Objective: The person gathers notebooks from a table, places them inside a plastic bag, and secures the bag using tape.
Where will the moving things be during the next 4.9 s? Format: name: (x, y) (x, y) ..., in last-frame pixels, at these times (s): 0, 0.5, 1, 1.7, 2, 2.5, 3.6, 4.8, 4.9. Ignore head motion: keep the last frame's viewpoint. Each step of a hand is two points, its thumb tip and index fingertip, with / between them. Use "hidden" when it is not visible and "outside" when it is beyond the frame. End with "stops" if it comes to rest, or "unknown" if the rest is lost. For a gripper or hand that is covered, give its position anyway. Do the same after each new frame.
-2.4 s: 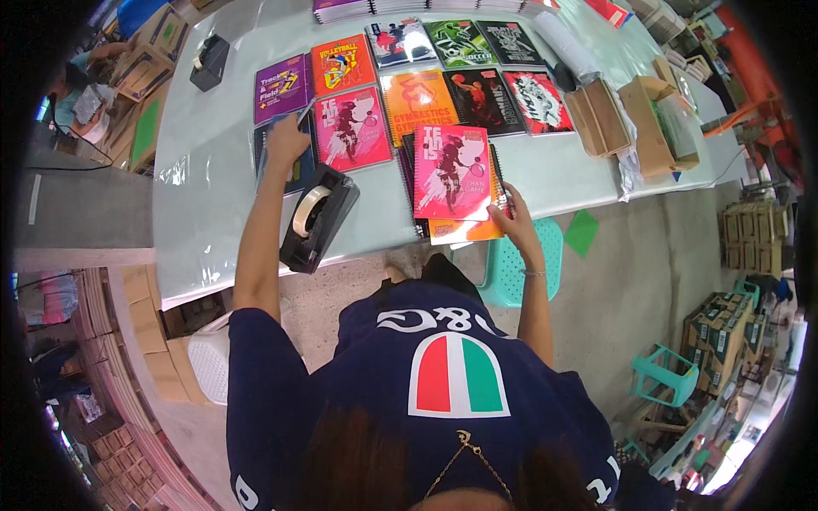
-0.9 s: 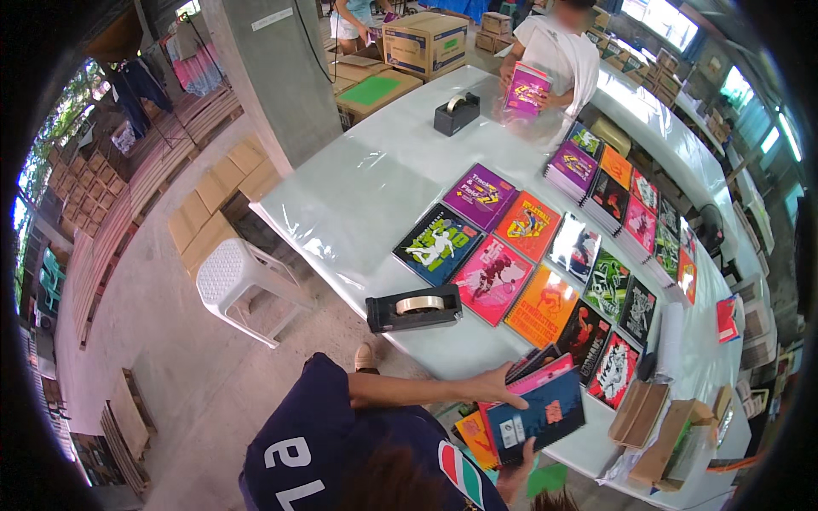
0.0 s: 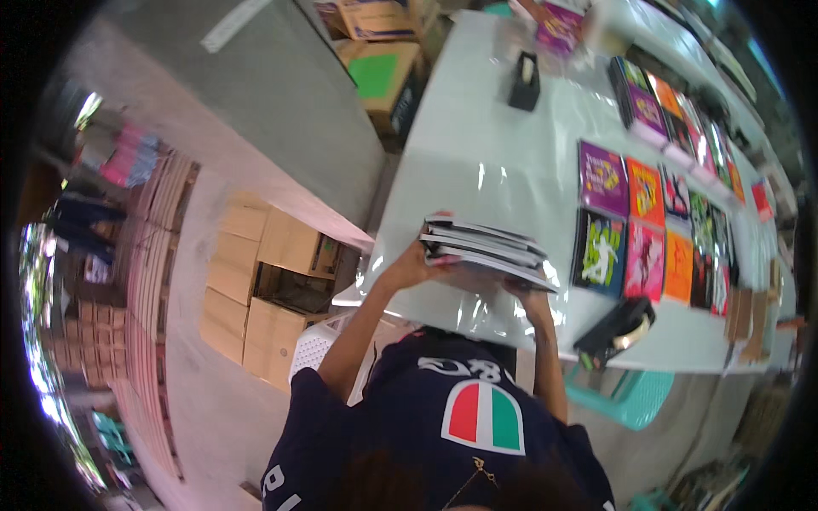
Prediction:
stack of spiral notebooks: (486, 253) (485, 251) (493, 260) (493, 258) (493, 257) (491, 245) (473, 237) stops
clear plastic wrapping sheet: (467, 236) (467, 236) (467, 236) (467, 236) (467, 236) (467, 236) (467, 236) (453, 262) (453, 261)
left hand: (457, 275)/(448, 223) (452, 269)/(449, 209) (453, 270)/(438, 215) (450, 272)/(443, 225) (449, 274)/(441, 223) (451, 260)/(441, 217) (412, 234)/(396, 218) (368, 269)/(361, 254) (368, 270)/(356, 256)
right hand: (502, 282)/(510, 260) (498, 288)/(503, 271) (505, 291)/(506, 283) (504, 290)/(508, 282) (503, 289)/(506, 280) (505, 280)/(518, 258) (546, 271)/(559, 264) (563, 312)/(568, 312) (557, 312)/(563, 310)

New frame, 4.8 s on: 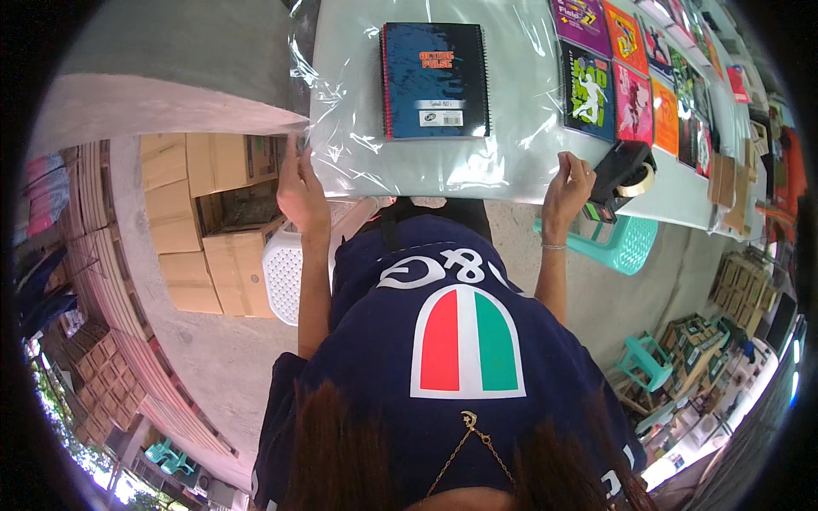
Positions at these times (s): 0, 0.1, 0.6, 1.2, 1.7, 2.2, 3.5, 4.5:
clear plastic wrapping sheet: (432, 109) (432, 107) (428, 108) (430, 112) (428, 108) (431, 103) (435, 78) (442, 33)
left hand: (311, 152)/(296, 138) (312, 153)/(291, 142) (331, 165)/(325, 144) (310, 156)/(318, 139) (367, 153)/(362, 133) (398, 141)/(378, 120) (358, 45)/(360, 28) (428, 65)/(423, 78)
right hand: (559, 157)/(563, 156) (551, 157)/(558, 154) (551, 162)/(553, 147) (560, 159)/(562, 149) (504, 153)/(504, 130) (477, 140)/(490, 126) (520, 71)/(516, 43) (453, 72)/(455, 76)

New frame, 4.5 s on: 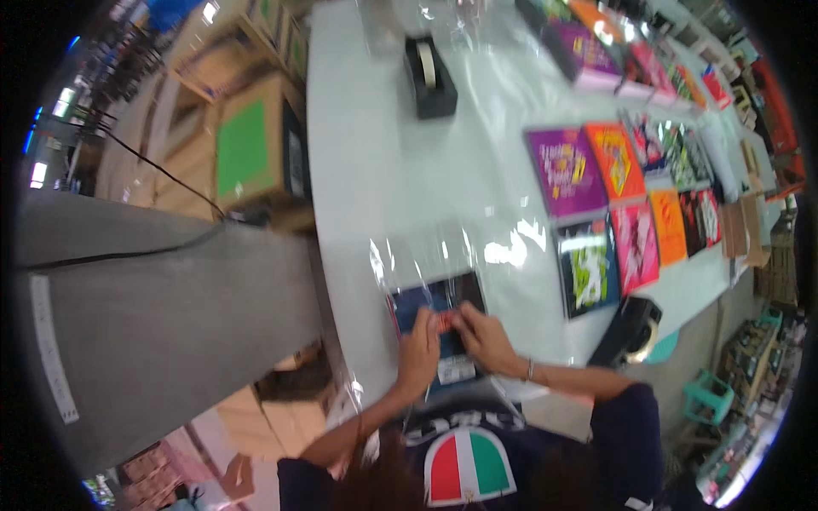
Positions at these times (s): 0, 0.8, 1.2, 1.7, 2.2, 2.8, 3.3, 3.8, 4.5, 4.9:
left hand: (435, 316)/(433, 323) (419, 353)/(416, 308) (447, 352)/(434, 293) (464, 352)/(445, 288) (462, 351)/(443, 281) (432, 325)/(422, 294) (429, 322)/(420, 292) (427, 323)/(417, 292) (435, 333)/(432, 306) (378, 265)/(343, 237)
right hand: (458, 319)/(461, 317) (452, 309)/(460, 312) (457, 305)/(461, 315) (453, 311)/(454, 310) (474, 319)/(459, 312) (460, 334)/(478, 296) (624, 360)/(619, 358) (599, 376)/(595, 377) (433, 315)/(454, 313) (466, 245)/(477, 225)

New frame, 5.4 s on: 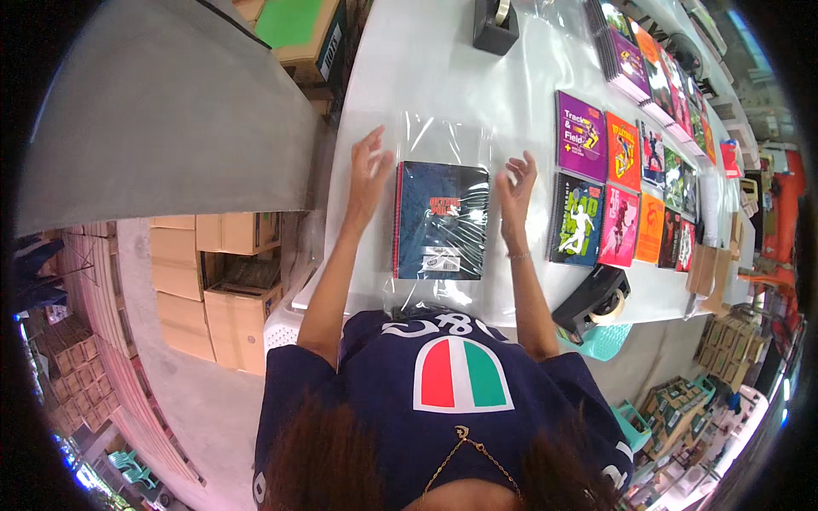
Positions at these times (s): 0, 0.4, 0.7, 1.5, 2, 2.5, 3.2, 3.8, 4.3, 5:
clear plastic wrapping sheet: (441, 217) (440, 216) (440, 217) (439, 219) (440, 222) (435, 225) (427, 225) (438, 234) (438, 231) (438, 240)
left hand: (394, 152)/(377, 127) (428, 180)/(408, 135) (421, 169)/(421, 160) (468, 185)/(455, 164) (456, 176)/(439, 157) (441, 166)/(443, 154) (430, 153)/(433, 156) (425, 179)/(442, 167) (428, 189)/(442, 171) (407, 306)/(407, 266)
right hand: (497, 173)/(526, 153) (463, 176)/(486, 143) (462, 168)/(463, 170) (445, 137)/(452, 133) (439, 135)/(448, 135) (537, 193)/(545, 179) (582, 326)/(579, 324) (518, 262)/(510, 261) (449, 166)/(455, 180) (458, 308)/(473, 284)

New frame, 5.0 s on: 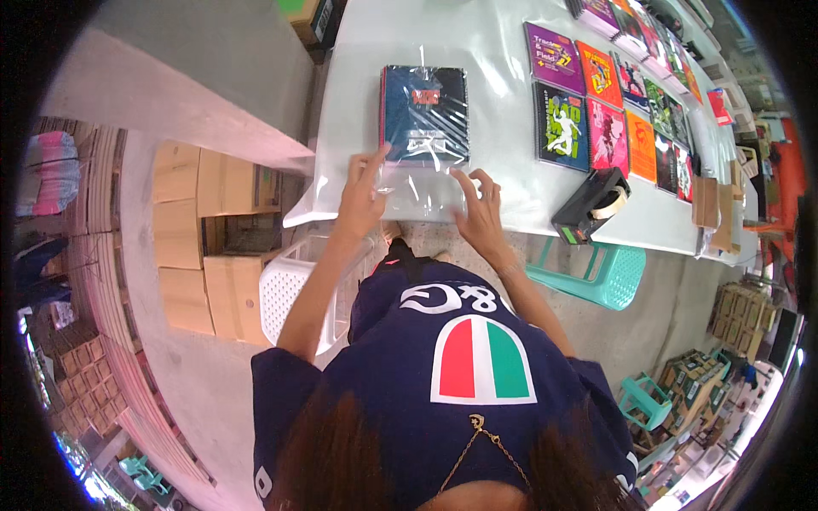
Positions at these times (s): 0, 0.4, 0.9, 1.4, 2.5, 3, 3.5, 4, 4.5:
clear plastic wrapping sheet: (424, 135) (424, 135) (427, 131) (424, 129) (426, 122) (426, 114) stops
left hand: (398, 200)/(395, 157) (340, 195)/(352, 169) (410, 168)/(419, 119) (397, 165)/(416, 135) (410, 174)/(410, 154) (418, 157)/(419, 152) (422, 151)/(419, 149) (424, 151)/(417, 150) (429, 149)/(392, 90)
right hand: (452, 207)/(463, 175) (501, 187)/(503, 159) (448, 170)/(439, 126) (455, 170)/(436, 156) (438, 161)/(438, 156) (444, 160)/(441, 150) (587, 222)/(582, 226) (582, 246)/(575, 247) (471, 161)/(473, 162)

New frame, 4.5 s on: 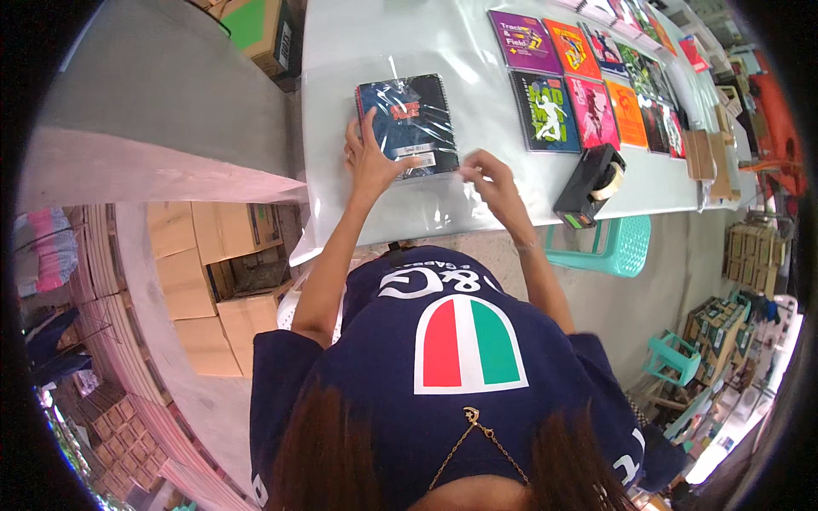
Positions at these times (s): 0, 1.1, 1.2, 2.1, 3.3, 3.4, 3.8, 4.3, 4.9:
stack of spiral notebooks: (406, 126) (413, 127) (411, 129) (357, 13) outside stops
clear plastic wrapping sheet: (406, 128) (413, 127) (411, 129) (357, 13) outside stops
purple Track & Field notebook: (524, 42) (524, 42) (524, 42) (524, 42) (598, 1) (672, 54) (637, 174) stops
orange volleyball notebook: (573, 49) (573, 49) (573, 49) (573, 49) (573, 49) (573, 49) (573, 49) (539, 56) (656, 57)
white and navy sports notebook: (607, 52) (607, 52) (607, 52) (607, 52) (607, 52) (607, 52) (607, 52) (590, 56) (673, 83)
left hand: (418, 163)/(369, 111) (419, 163)/(376, 117) (409, 161)/(364, 122) (362, 121)/(380, 109) (563, 13)/outside (629, 52)/(634, 40) (615, 163)/(618, 163) (535, 47)/(503, 21) (633, 22)/(615, 0)
right hand: (463, 169)/(465, 170) (432, 163)/(448, 155) (429, 144)/(449, 139) (378, 10)/outside (661, 226)/(661, 224) (666, 220)/(666, 218) (663, 146)/(662, 142) (571, 44)/(558, 18) (685, 97)/(682, 85)

